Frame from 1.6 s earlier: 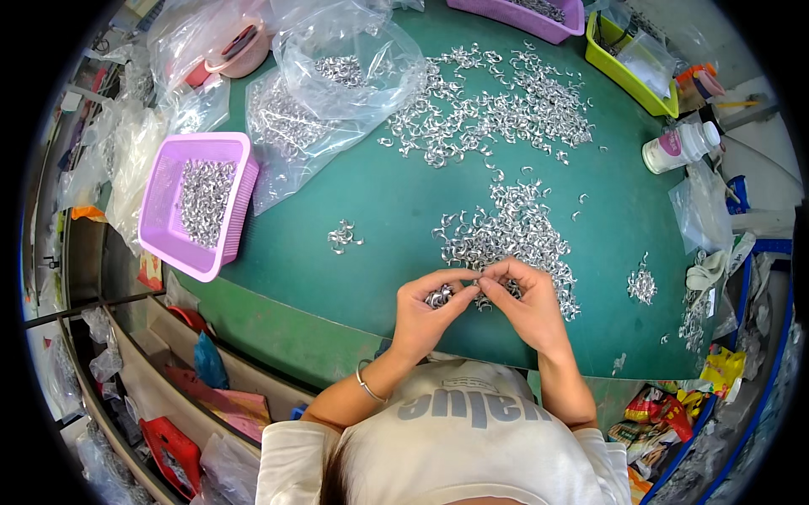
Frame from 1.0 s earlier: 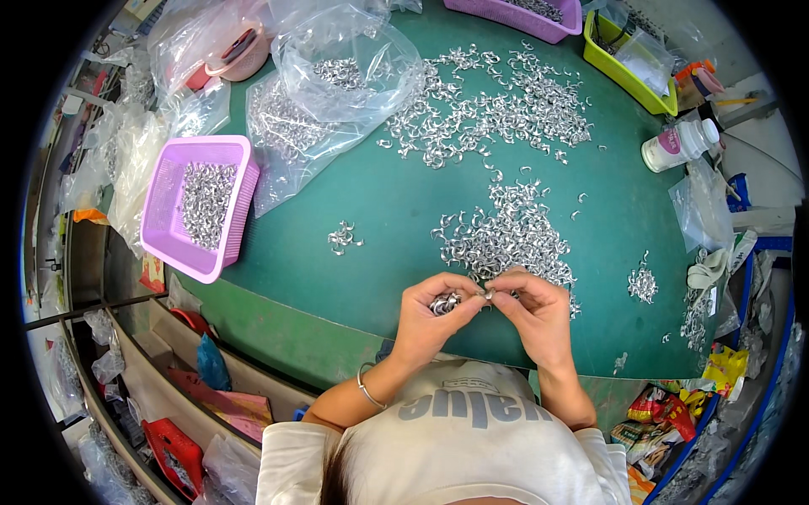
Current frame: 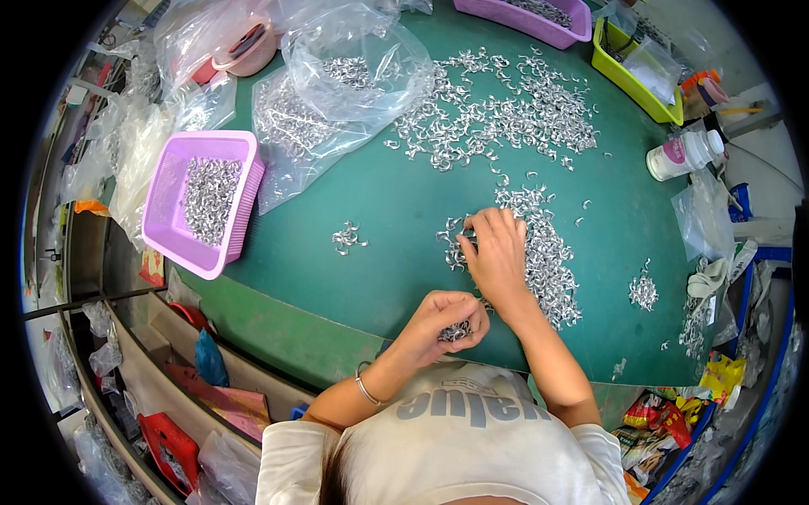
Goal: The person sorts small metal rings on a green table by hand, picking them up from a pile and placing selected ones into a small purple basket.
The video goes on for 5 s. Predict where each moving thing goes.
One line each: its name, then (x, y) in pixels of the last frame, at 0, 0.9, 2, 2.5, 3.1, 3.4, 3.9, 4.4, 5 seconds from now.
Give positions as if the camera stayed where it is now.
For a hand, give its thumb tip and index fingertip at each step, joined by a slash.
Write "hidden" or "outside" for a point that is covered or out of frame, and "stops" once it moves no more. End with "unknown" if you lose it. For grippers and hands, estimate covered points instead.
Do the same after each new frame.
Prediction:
handful of small silver rings: (455, 331) (449, 313) (451, 299) (461, 292) (475, 280) (485, 267) (376, 254) (324, 263) (442, 227)
small silver open ring: (487, 306) (489, 306) (492, 287) (502, 281) (522, 266) (534, 253) (408, 231) (339, 238) hidden
left hand: (471, 299)/(471, 328) (476, 303)/(486, 311) (482, 289)/(489, 282) (493, 286)/(505, 275) (510, 273)/(514, 262) (522, 259)/(523, 250) (401, 241)/(399, 239) (338, 248)/(335, 248) (473, 214)/(474, 210)
right hand: (466, 239)/(472, 230) (487, 221)/(490, 219) (498, 291)/(496, 272) (503, 293)/(509, 280) (523, 274)/(529, 261) (538, 260)/(539, 246) (477, 287)/(487, 246) (469, 285)/(468, 266) (486, 264)/(494, 260)

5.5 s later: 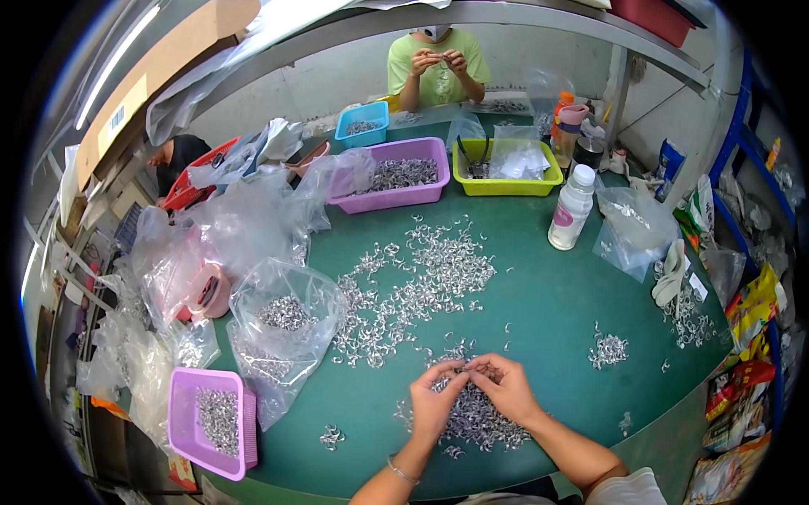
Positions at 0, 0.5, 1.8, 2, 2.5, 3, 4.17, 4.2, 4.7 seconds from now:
handful of small silver rings: (440, 384) (443, 390) (444, 396) stops
left hand: (462, 371)/(461, 363) (467, 384)/(463, 377) (468, 385)/(465, 375) (471, 384)/(468, 373) (473, 384)/(472, 375) (447, 379)/(456, 384) (470, 382)/(471, 373) stops
right hand: (470, 375)/(467, 369) (473, 382)/(470, 373) (477, 383)/(475, 373) (478, 382)/(478, 372) (483, 378)/(483, 371) (562, 315)/(564, 306) (478, 381)/(480, 366) (478, 382)/(480, 367) (478, 387)/(477, 379)

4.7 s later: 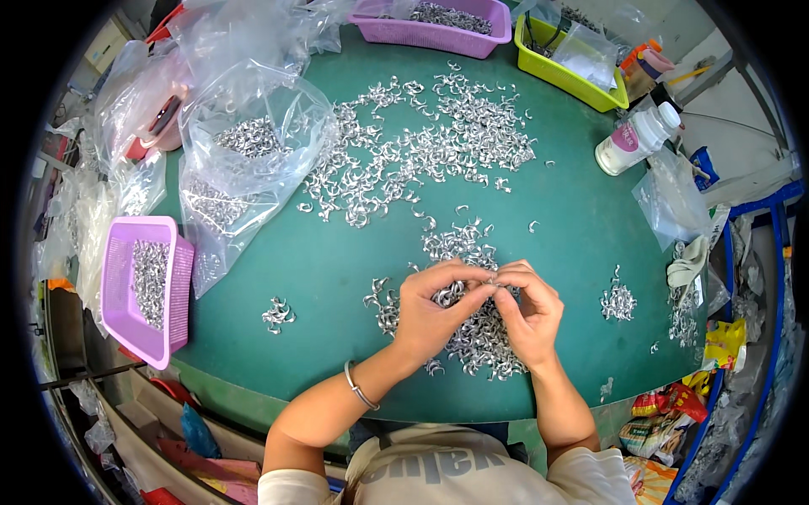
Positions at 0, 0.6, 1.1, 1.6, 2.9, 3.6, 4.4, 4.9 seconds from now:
handful of small silver rings: (447, 294) (451, 296) (448, 296) (431, 269) (455, 283) (458, 290) (460, 284) (458, 283)
small silver open ring: (496, 282) (502, 284) (514, 268) (524, 231) (500, 276) (512, 277) (542, 242) (543, 245)
left hand: (485, 290)/(489, 277) (486, 291)/(492, 277) (485, 289)/(488, 281) (458, 265)/(457, 258) (489, 281)/(494, 272) (492, 285)/(495, 277) (487, 271)/(491, 262) (486, 268)/(490, 262)
right hand: (491, 292)/(495, 281) (499, 290)/(508, 280) (527, 260)/(527, 251) (521, 237)/(527, 226) (507, 272)/(498, 271) (520, 271)/(522, 262) (543, 246)/(549, 246) (545, 245)/(547, 244)

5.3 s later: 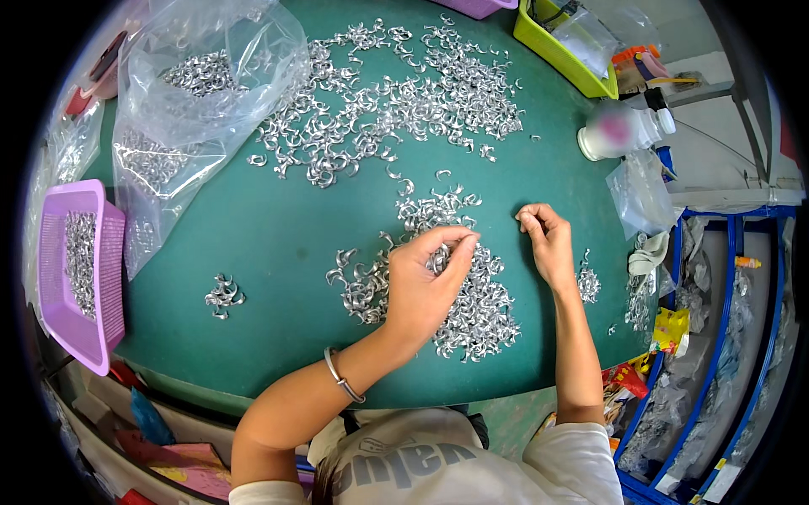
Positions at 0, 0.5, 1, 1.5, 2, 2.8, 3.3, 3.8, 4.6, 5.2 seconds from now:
handful of small silver rings: (437, 259) (439, 259) (444, 260) (467, 288) (483, 333) (475, 312) (473, 308) (475, 309) (475, 309) (465, 312)
small silver open ring: (518, 216) (518, 216) (529, 233) (514, 280) (541, 343) hidden hidden hidden (541, 338) (513, 304)
left hand: (471, 242)/(472, 234) (470, 243)/(474, 235) (478, 250)/(482, 237) (505, 291)/(509, 276) (511, 341)/(519, 334) (507, 313)/(513, 308) (506, 307)/(511, 302) (506, 306)/(513, 302) (507, 312)/(513, 306) (505, 311)/(510, 298)
right hand: (521, 216)/(520, 218) (522, 213)/(519, 218) (537, 230)/(529, 228) (521, 274)/(507, 282) (543, 348)/(547, 359) (539, 351)/(546, 361) (539, 351)/(545, 364) (545, 344)/(548, 361) (542, 338)/(547, 358) (527, 273)/(488, 317)

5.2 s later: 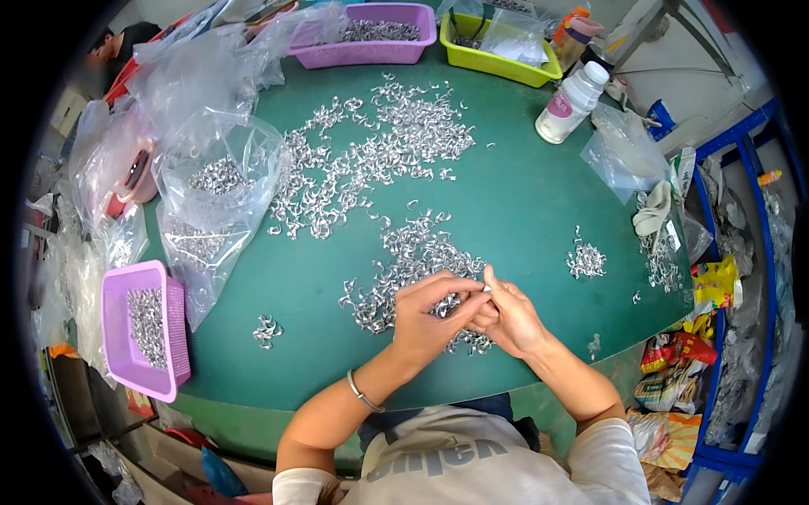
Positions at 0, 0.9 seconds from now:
handful of small silver rings: (445, 304) (426, 279)
small silver open ring: (487, 289) (469, 270)
left hand: (482, 297)/(481, 284) (455, 267)/(462, 267)
right hand: (494, 261)/(468, 306) (466, 277)/(469, 264)

